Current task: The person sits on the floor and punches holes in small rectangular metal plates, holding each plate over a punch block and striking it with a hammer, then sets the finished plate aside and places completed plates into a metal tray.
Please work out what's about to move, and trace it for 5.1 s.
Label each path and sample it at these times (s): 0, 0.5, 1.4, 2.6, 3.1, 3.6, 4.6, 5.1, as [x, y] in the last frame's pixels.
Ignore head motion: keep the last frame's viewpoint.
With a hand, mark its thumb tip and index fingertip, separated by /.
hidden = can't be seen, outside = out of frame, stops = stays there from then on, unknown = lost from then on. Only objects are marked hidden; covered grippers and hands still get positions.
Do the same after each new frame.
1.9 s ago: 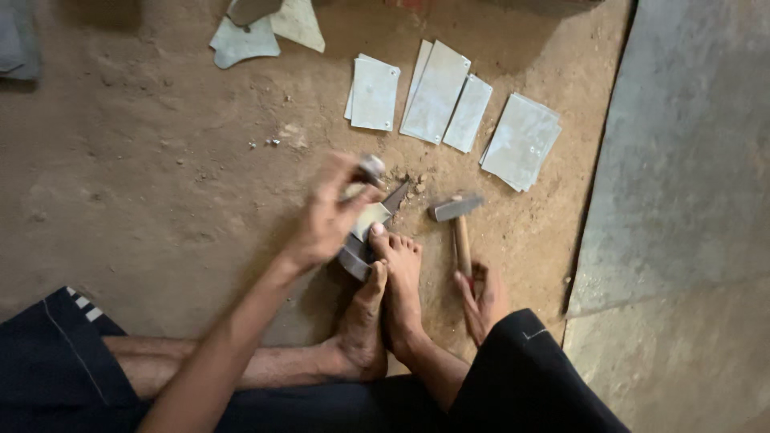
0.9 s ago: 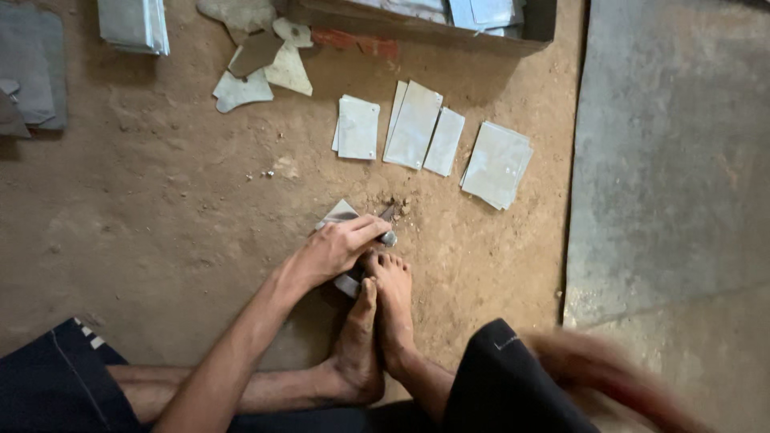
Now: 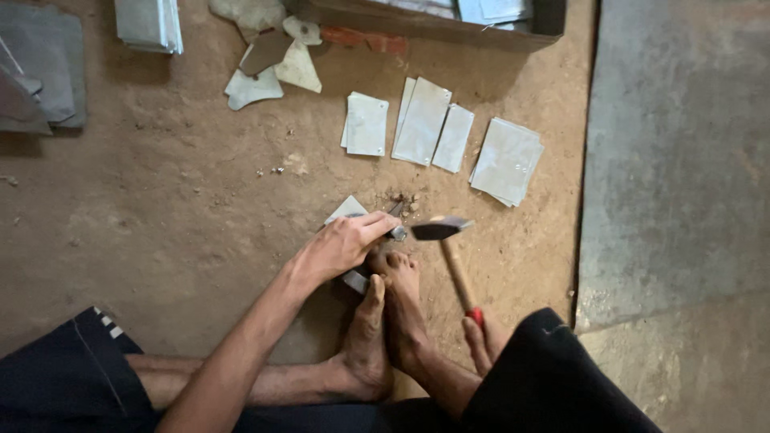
hammer with red-ended wooden handle: [457, 273] [419, 272] [456, 256] [456, 256] [456, 256] [456, 256] [595, 332] [549, 314]
steel punch: [396, 233] [353, 186] [288, 195] [292, 191] [339, 211] [351, 215] [395, 229] [395, 228]
small rectangular metal plate: [349, 214] [360, 226] [332, 210] [312, 203] [372, 228] [370, 221] [361, 215] [361, 215]
left hand: [374, 238]/[395, 220] [352, 190]/[359, 180] [317, 195]/[305, 193] [324, 196]/[304, 192] [358, 219]/[343, 213] [364, 222]/[348, 202] [385, 234]/[394, 217] [384, 232]/[394, 217]
right hand: [373, 279]/[363, 256] [381, 268]/[372, 254] [383, 246]/[380, 231] [396, 233]/[399, 226] [396, 236]/[396, 225] [395, 238]/[394, 229] [372, 276]/[367, 257] [371, 272]/[369, 254]

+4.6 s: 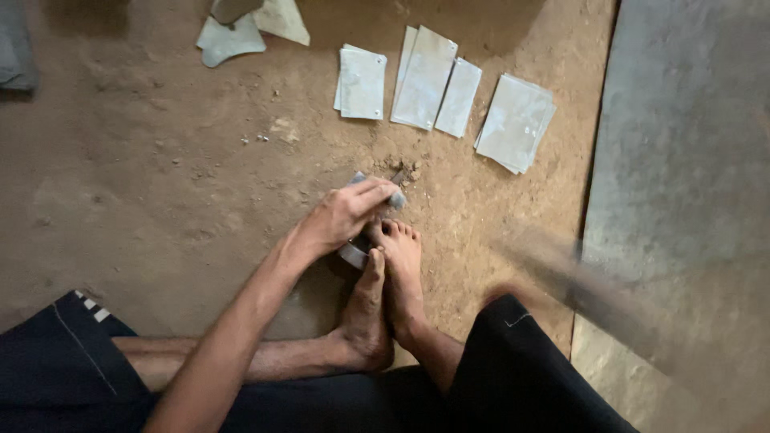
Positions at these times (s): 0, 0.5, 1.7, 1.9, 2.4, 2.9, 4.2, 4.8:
hammer with red-ended wooden handle: [602, 307] [553, 288] [504, 218] [669, 361] [463, 243] [460, 242] [458, 227] [458, 227]
steel punch: [395, 201] [395, 200] [390, 190] [321, 146] [328, 178] [257, 99] [195, 175] [191, 161]
small rectangular metal plate: [360, 188] [360, 188] [360, 188] [360, 188] [361, 207] [364, 83] stops
left hand: [384, 206]/[394, 188] [383, 204]/[394, 188] [376, 199]/[390, 180] [327, 148]/[333, 146] [335, 198]/[331, 184] [295, 116]/[269, 100] [198, 148]/[187, 169] [199, 135]/[186, 153]
right hand: [371, 250]/[365, 230] [370, 245]/[368, 227] [373, 242]/[367, 224] [369, 237]/[366, 227] [370, 243]/[366, 223] [368, 232]/[369, 239] outside outside

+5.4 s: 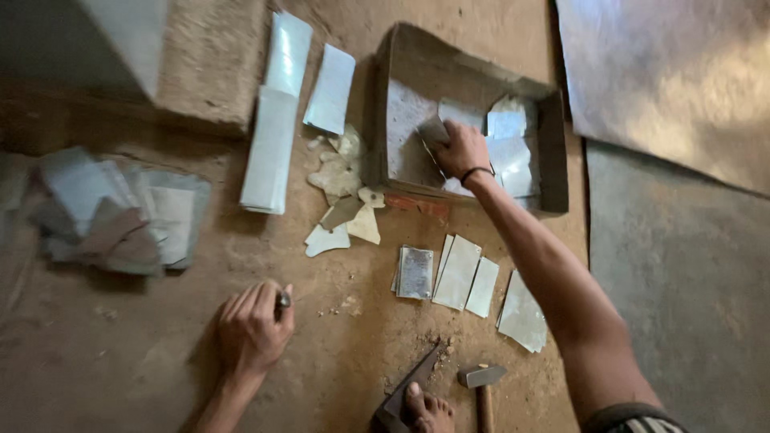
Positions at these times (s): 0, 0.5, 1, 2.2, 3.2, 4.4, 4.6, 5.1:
steel punch: [282, 303] [372, 325] [386, 359] [407, 373] [403, 370] [359, 356] [358, 345] [257, 299]
small rectangular metal plate: [433, 132] [495, 317] [443, 419] [468, 415] [455, 415] [415, 369] [422, 343] [315, 284]
left hand: [288, 289]/[275, 302] [397, 332]/[398, 328] [440, 373]/[430, 351] [449, 402]/[438, 363] [444, 417]/[442, 368] [414, 360]/[390, 343] [395, 345]/[377, 337] [298, 293]/[271, 294]
right hand: [440, 138]/[448, 130] [497, 306]/[515, 299] outside/[427, 349] outside/[432, 346] outside/[428, 355] [415, 389]/[418, 380] [422, 359]/[422, 357] [364, 293]/[352, 276]

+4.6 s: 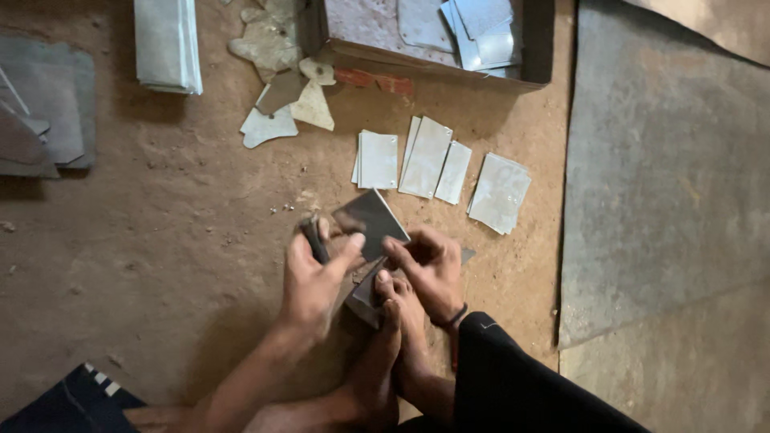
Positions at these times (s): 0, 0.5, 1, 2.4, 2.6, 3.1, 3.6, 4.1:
hammer with red-ended wooden handle: [458, 298] [458, 298] [458, 298] [458, 298] [479, 287] [704, 422] outside [667, 383]
steel punch: [314, 238] [195, 199] [256, 213] [291, 240] [320, 212] [399, 249] [397, 241] [378, 227]
small rectangular metal plate: [372, 224] [233, 164] [301, 189] [402, 245] stops
left hand: [354, 235]/[335, 229] [244, 191]/[211, 193] [301, 212]/[274, 209] [337, 238]/[323, 236] [339, 223]/[343, 225] [395, 260]/[401, 242] [395, 255]/[400, 240] [381, 238]/[385, 228]
right hand: [385, 247]/[387, 246] [319, 186]/[303, 167] [385, 233]/[390, 227] [435, 273]/[441, 258] [378, 284]/[382, 273] [378, 299]/[376, 278] stops

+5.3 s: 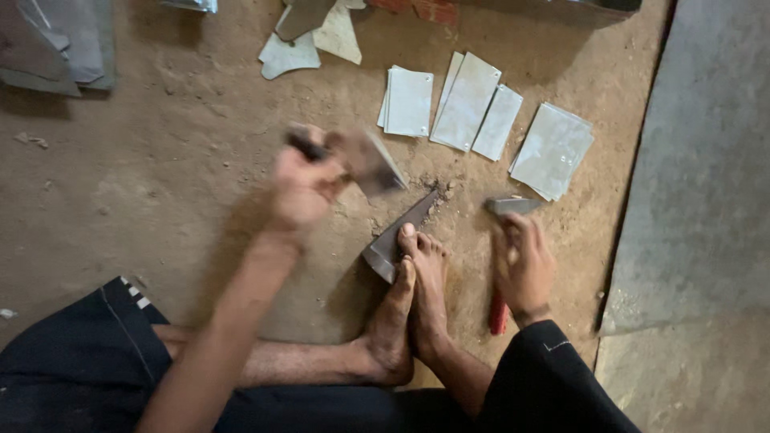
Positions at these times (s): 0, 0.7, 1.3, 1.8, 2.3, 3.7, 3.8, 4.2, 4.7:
hammer with red-ended wooden handle: [503, 259] [507, 250] [507, 250] [507, 250] [507, 250] outside [706, 427] outside [669, 396]
steel punch: [306, 146] [201, 148] [341, 179] [360, 186] [362, 185] [428, 210] [432, 214] [426, 207] [426, 214]
small rectangular metal plate: [374, 164] [244, 160] [393, 211] [398, 220] stops
left hand: [342, 152]/[326, 153] [256, 147]/[220, 150] [378, 196]/[351, 188] [391, 204]/[363, 199] [390, 203]/[363, 202] [419, 219]/[431, 198] [420, 223]/[433, 202] [414, 216]/[423, 197] [417, 221]/[429, 203]
right hand: [437, 219]/[434, 199] [337, 159]/[339, 151] [420, 221]/[425, 212] [423, 221]/[425, 213] [429, 224]/[428, 213] [398, 262]/[400, 246] [399, 259]/[400, 243] [401, 261]/[399, 244] [392, 250]/[397, 236]

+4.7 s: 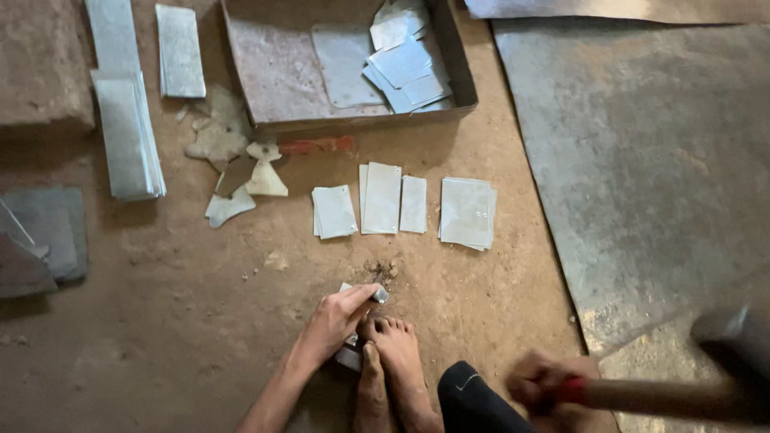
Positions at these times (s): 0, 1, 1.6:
hammer with red-ended wooden handle: [662, 397] [697, 406] [452, 326]
steel punch: [378, 296] [335, 266] [321, 294]
left hand: [372, 304]/[377, 285] [331, 272]/[336, 263] [333, 311]/[324, 297]
right hand: [367, 339]/[369, 325] [367, 337]/[363, 330] [376, 331]/[371, 309]

